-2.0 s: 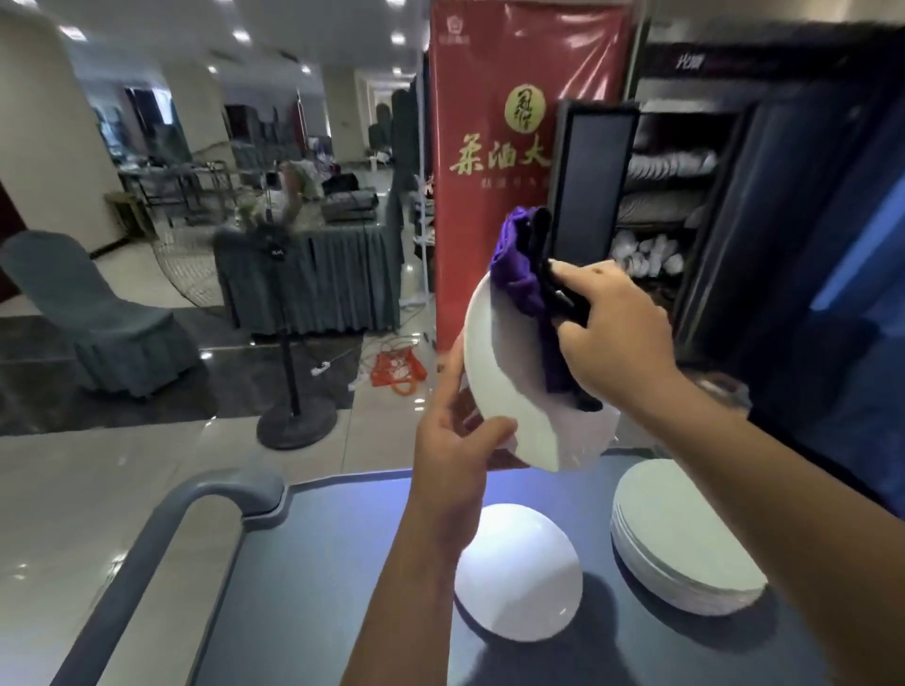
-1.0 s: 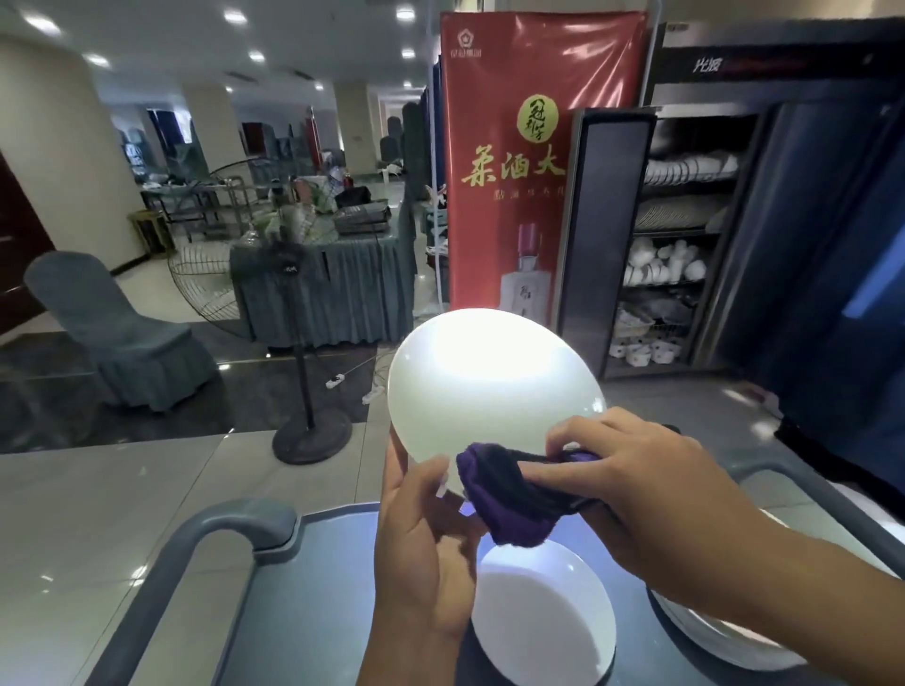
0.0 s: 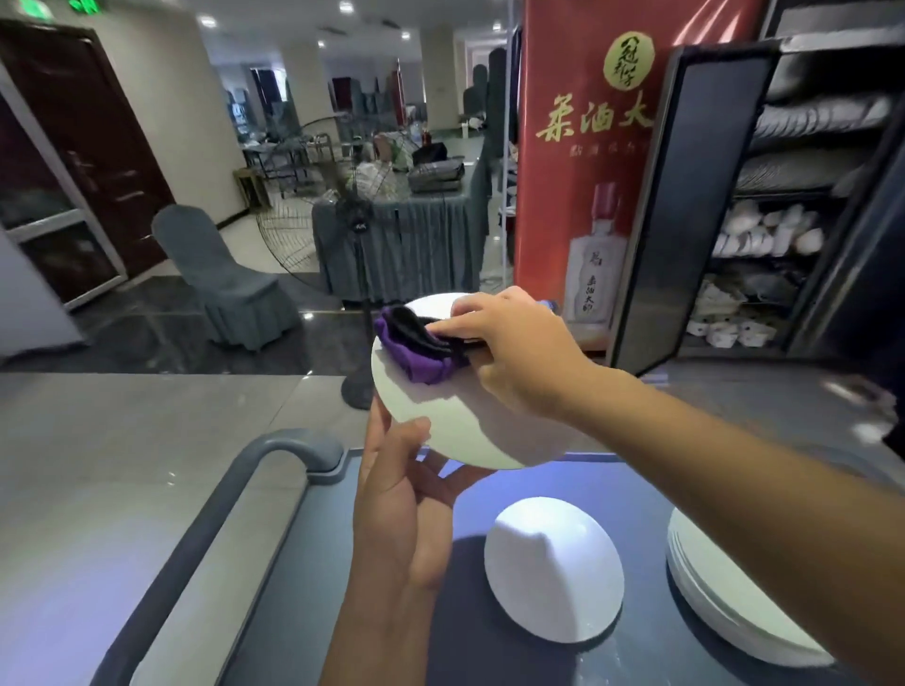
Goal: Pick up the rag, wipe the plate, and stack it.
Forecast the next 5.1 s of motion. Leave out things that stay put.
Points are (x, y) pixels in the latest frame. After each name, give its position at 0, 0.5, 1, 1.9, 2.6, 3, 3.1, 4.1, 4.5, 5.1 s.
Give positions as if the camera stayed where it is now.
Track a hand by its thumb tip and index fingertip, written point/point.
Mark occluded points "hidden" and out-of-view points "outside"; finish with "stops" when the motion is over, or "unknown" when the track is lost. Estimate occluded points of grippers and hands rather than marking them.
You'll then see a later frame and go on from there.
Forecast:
purple and gray rag: (427, 344) (508, 455) (653, 396) (531, 411) (702, 555) (602, 566) (609, 570) (686, 549) (622, 456) (520, 450)
white round plate: (474, 385) (501, 380) (492, 397) (486, 403) (563, 467) (589, 529) (599, 538) (554, 493) (544, 485) (510, 496)
left hand: (447, 424)/(427, 353) (465, 439)/(446, 371) (442, 437)/(426, 385) (456, 448)/(437, 379) (525, 512)/(498, 436) (562, 567)/(545, 483) (567, 572)/(551, 490) (502, 551)/(499, 473) (547, 562)/(546, 472) (528, 525)/(527, 448)
right hand: (475, 350)/(413, 337) (587, 473)/(518, 441) (681, 395)/(633, 377) (551, 431)/(527, 408) (706, 541)/(682, 532) (623, 655)/(588, 529) (628, 642)/(593, 536) (652, 483)/(639, 457) (588, 398)/(566, 378) (521, 428)/(488, 392)

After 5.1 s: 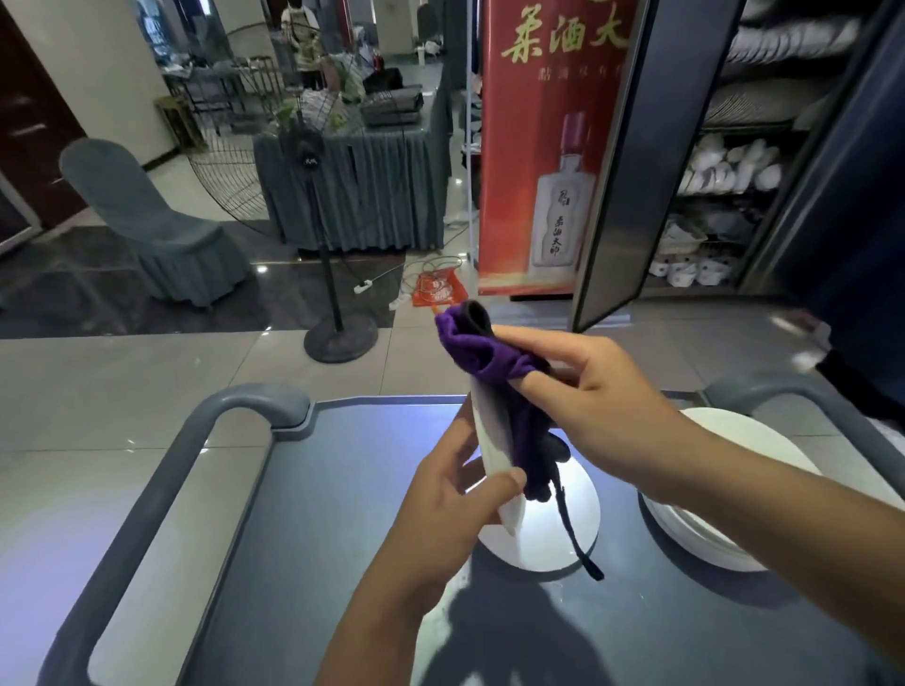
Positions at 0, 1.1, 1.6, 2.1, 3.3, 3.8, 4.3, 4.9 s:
purple and gray rag: (509, 389) (745, 535) (581, 439) (715, 461) (555, 525) (614, 677) outside outside
white round plate: (498, 438) (558, 453) (564, 466) (555, 490) (490, 460) (469, 492) (478, 533) (582, 545)
left hand: (519, 468)/(515, 387) (519, 479)/(524, 425) (561, 510)/(558, 430) (505, 514)/(524, 451) (513, 492)/(488, 430) (466, 501)/(449, 453) (470, 534)/(467, 492) (575, 519)/(573, 503)
right hand: (510, 365)/(471, 326) (740, 492)/(717, 462) (616, 470)/(560, 412) (723, 444)/(704, 411) (564, 538)/(561, 489) (650, 658)/(623, 606) outside (659, 606)/(632, 560)

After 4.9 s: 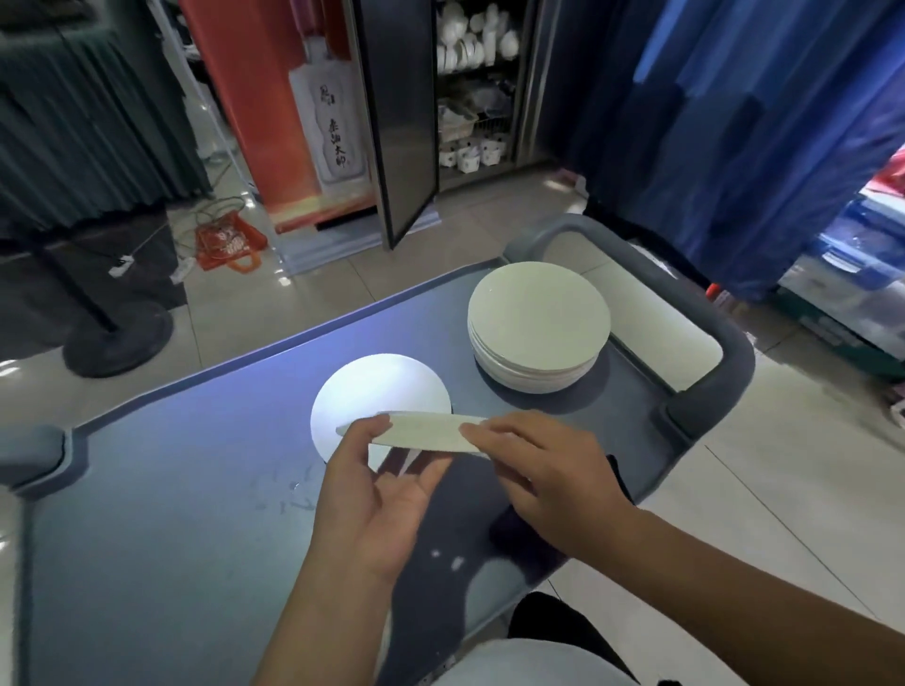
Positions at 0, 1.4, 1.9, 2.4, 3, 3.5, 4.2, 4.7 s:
purple and gray rag: (530, 535) (554, 470) (392, 322) (432, 439) (560, 491) (560, 505) stops
white round plate: (421, 433) (411, 425) (420, 399) (408, 390) (408, 393) (536, 361) (537, 311) (545, 311)
left hand: (406, 412)/(403, 398) (386, 503)/(348, 429) (413, 465)/(362, 374) (409, 475)/(352, 382) (388, 445)/(352, 371) (504, 393)/(500, 343) (493, 347)/(491, 315) (496, 338)/(506, 309)
right hand: (500, 450)/(469, 423) (567, 475)/(556, 453) (442, 356)/(401, 307) (475, 472)/(412, 451) (607, 554)/(555, 523) (630, 286)/(605, 311) (603, 249)/(594, 261) (601, 268)/(590, 272)

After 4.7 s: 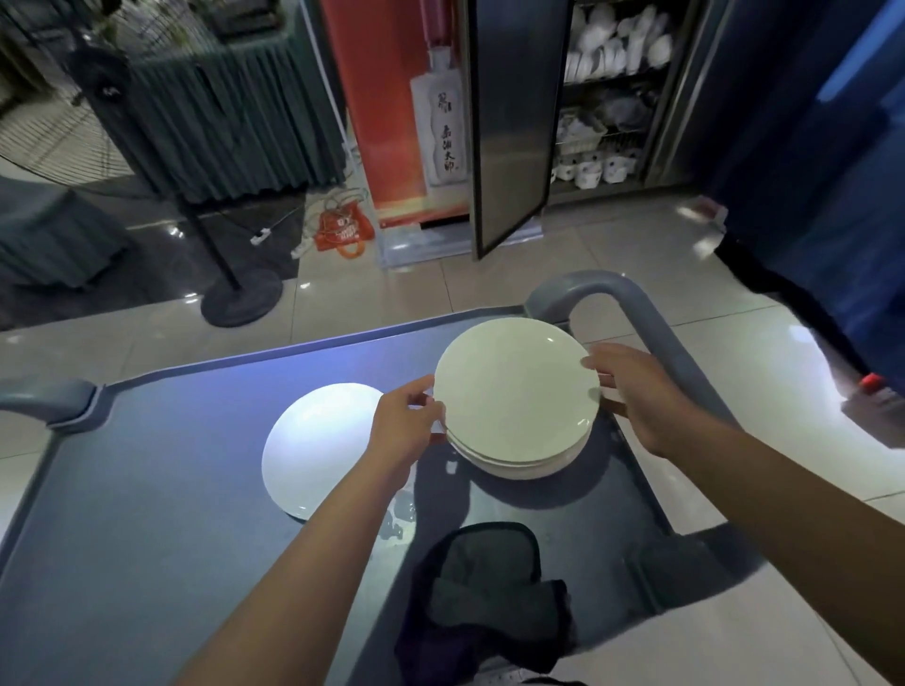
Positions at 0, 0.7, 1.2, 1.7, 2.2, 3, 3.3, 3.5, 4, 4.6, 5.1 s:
purple and gray rag: (484, 601) (484, 601) (484, 601) (484, 601) (484, 601) (484, 601) (489, 601) (478, 596) (461, 592) (473, 608) (469, 618)
white round plate: (331, 450) (352, 444) (383, 448) (380, 393) (370, 355) (331, 413) (323, 448) (317, 452) (279, 524) (267, 547) (248, 503)
left hand: (442, 409)/(454, 381) (267, 486)/(240, 460) (255, 491)/(274, 465) (242, 442)/(240, 398) (197, 417)/(179, 374) (214, 525)/(221, 476) (234, 542)/(227, 506) (244, 549)/(233, 517) (249, 623)/(240, 592) (236, 651)/(226, 609) (193, 605)/(176, 571)
right hand: (584, 359)/(571, 360) (338, 475)/(371, 424) (372, 437)/(388, 432) (365, 399)/(369, 400) (338, 379)/(325, 361) (367, 463)/(373, 430) (474, 653)/(477, 607) (465, 616)/(463, 597) (466, 581)/(472, 560) (466, 581)/(458, 528) (441, 574)/(431, 555)

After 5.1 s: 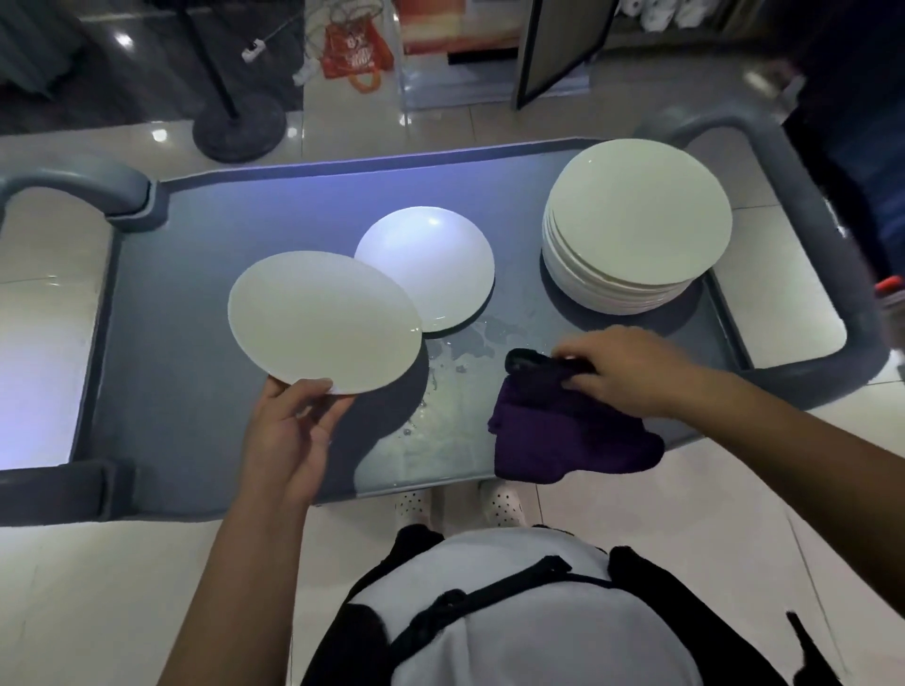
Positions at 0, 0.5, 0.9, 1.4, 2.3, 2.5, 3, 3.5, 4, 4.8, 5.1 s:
purple and gray rag: (566, 421) (346, 408) (515, 433) (507, 430) (470, 428) (506, 425) (463, 430) (510, 429) (516, 427) (511, 388) (517, 391)
white round plate: (325, 322) (254, 300) (240, 302) (291, 307) (254, 314) (258, 308) (277, 300) (291, 302) (314, 295) (317, 300) (343, 292)
left hand: (333, 384)/(318, 352) (265, 362)/(244, 332) (251, 361)/(228, 341) (291, 368)/(277, 343) (260, 373)/(241, 343) (261, 365)/(244, 336) (275, 358)/(261, 324) (288, 359)/(275, 328) (302, 366)/(290, 332) (311, 368)/(299, 340) (327, 367)/(314, 342)
right hand: (562, 378)/(547, 364) (403, 346)/(424, 323) (591, 408)/(606, 389) (571, 439)/(552, 370) (515, 413)/(513, 400) (544, 396)/(542, 375) (475, 408)/(481, 376) (566, 432)/(574, 381) (527, 396)/(522, 364) (541, 439)/(527, 405) (554, 403)/(584, 385)

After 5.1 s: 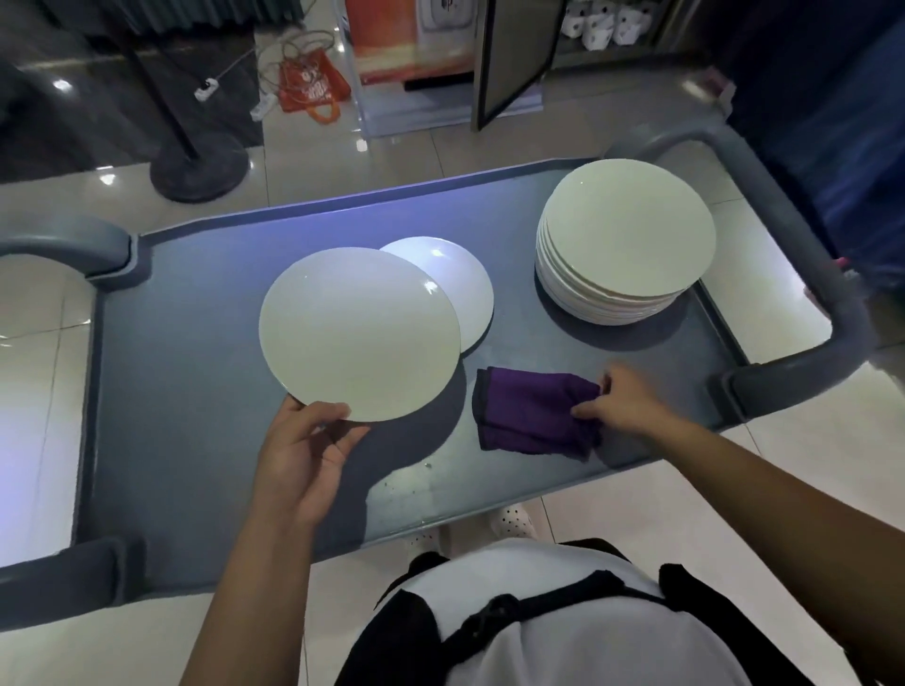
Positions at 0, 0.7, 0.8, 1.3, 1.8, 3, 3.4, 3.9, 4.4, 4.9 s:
purple and gray rag: (537, 412) (428, 229) (408, 229) (279, 297) (390, 342) (82, 77) (227, 163) (386, 323) (328, 175) (303, 329)
white round plate: (359, 334) (437, 318) (418, 324) (346, 307) (301, 281) (71, 221) (105, 204) (190, 222) (306, 264) (233, 263)
left hand: (349, 411)/(338, 388) (422, 397)/(376, 301) (414, 405)/(365, 300) (320, 373)/(284, 284) (298, 368)/(231, 275) (58, 351)/outside (89, 314)/outside (173, 290)/(97, 193) (271, 355)/(243, 237) (221, 335)/(174, 245)
right hand: (570, 418)/(598, 397) (418, 296)/(410, 215) (376, 289)/(416, 195) (309, 372)/(278, 285) (411, 405)/(387, 334) (11, 154)/outside (134, 225)/(203, 83) (333, 339)/(345, 283) (312, 235)/(303, 102) (301, 403)/(265, 300)

